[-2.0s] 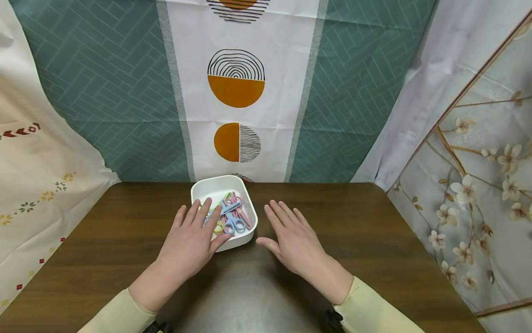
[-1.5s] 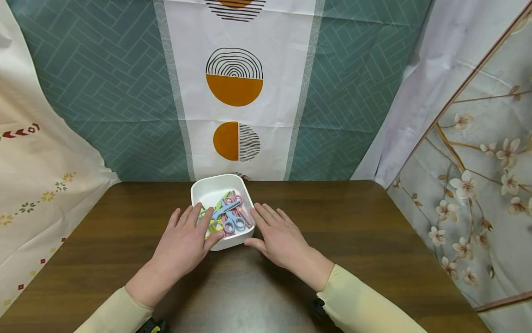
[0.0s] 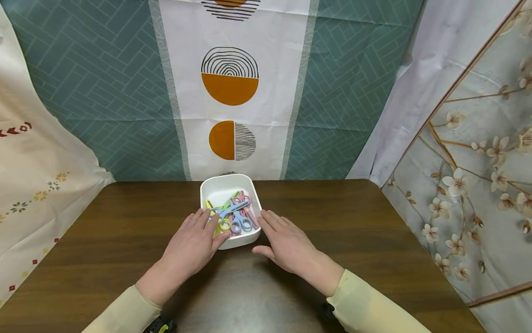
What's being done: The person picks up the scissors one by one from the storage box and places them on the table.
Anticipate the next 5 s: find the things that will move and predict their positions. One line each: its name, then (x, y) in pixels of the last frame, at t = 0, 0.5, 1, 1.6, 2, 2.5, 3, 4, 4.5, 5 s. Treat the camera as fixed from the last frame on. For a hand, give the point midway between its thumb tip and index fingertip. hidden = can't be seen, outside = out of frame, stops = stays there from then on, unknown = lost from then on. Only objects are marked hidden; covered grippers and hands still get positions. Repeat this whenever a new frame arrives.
white plastic storage box: (231, 211) (241, 211) (251, 212) (259, 214) (264, 214) (266, 215) (270, 215) stops
left hand: (219, 227) (230, 227) (239, 227) (246, 230) (251, 230) (253, 230) (258, 230) (259, 222) (255, 224) (252, 221)
right hand: (253, 235) (264, 237) (272, 239) (281, 244) (285, 246) (287, 248) (292, 248) (291, 242) stops

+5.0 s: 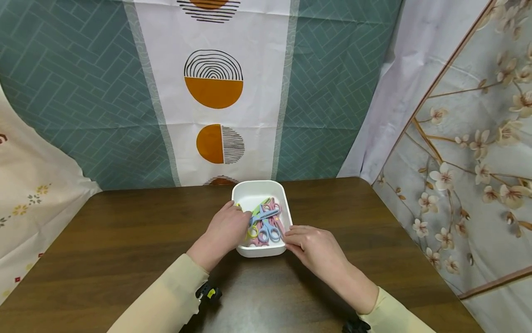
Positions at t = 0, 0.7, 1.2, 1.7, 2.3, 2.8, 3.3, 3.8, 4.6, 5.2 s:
light blue plastic scissors: (261, 216) (262, 218) (263, 218) (263, 219) (259, 209) (246, 201) (231, 200) (211, 202) (189, 210) (172, 212)
left hand: (243, 224) (245, 223) (246, 224) (249, 223) (247, 216) (235, 209) (219, 207) (199, 209) (178, 219) (161, 224)

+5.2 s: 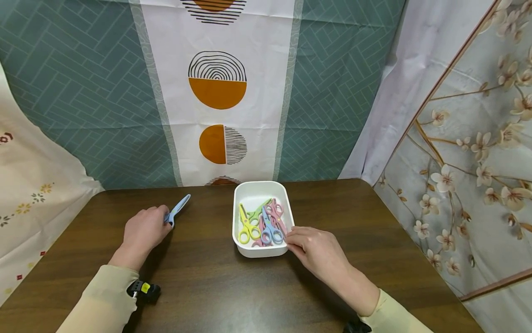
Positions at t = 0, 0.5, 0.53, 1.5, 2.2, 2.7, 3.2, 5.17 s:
light blue plastic scissors: (175, 212) (165, 214) (164, 214) (143, 214) (123, 214) (111, 214) (101, 217) (93, 218)
left hand: (164, 224) (154, 227) (153, 227) (132, 226) (111, 225) (98, 228) (88, 232) (78, 231)

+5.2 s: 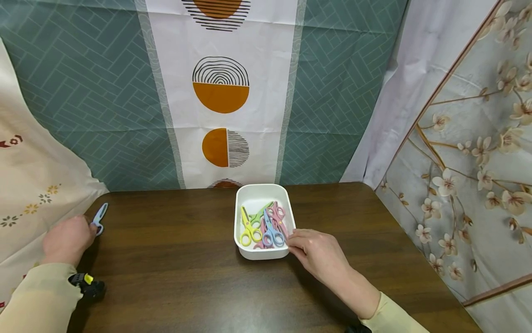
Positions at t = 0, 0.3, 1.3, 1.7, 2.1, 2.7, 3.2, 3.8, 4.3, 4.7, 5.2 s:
left hand: (83, 232) (83, 229) (111, 208) (130, 203) (148, 199) (171, 200) (194, 205) (217, 212) (235, 218) (246, 222) (258, 227)

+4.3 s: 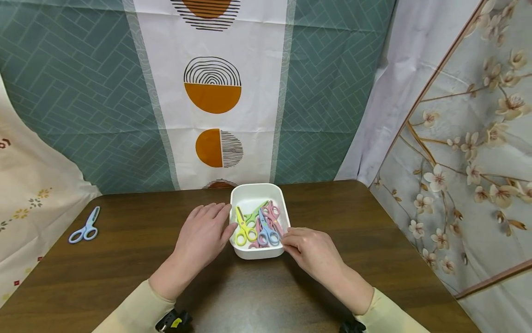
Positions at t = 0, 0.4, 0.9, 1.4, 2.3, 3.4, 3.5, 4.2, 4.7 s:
left hand: (229, 218) (241, 222) (253, 227) (262, 230) (268, 240) (257, 232) (257, 233) (261, 234) (261, 236)

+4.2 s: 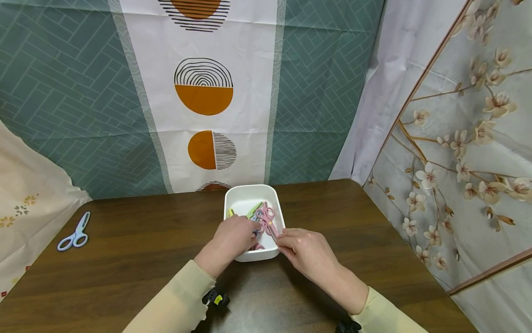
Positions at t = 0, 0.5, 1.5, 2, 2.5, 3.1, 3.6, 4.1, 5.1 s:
light blue plastic scissors: (256, 222) (256, 223) (255, 220) (254, 217) (251, 214) (248, 206) (236, 205) (216, 201) (181, 207)
left hand: (256, 236) (256, 237) (253, 238) (249, 234) (250, 231) (248, 224) (235, 220) (216, 216) (181, 221)

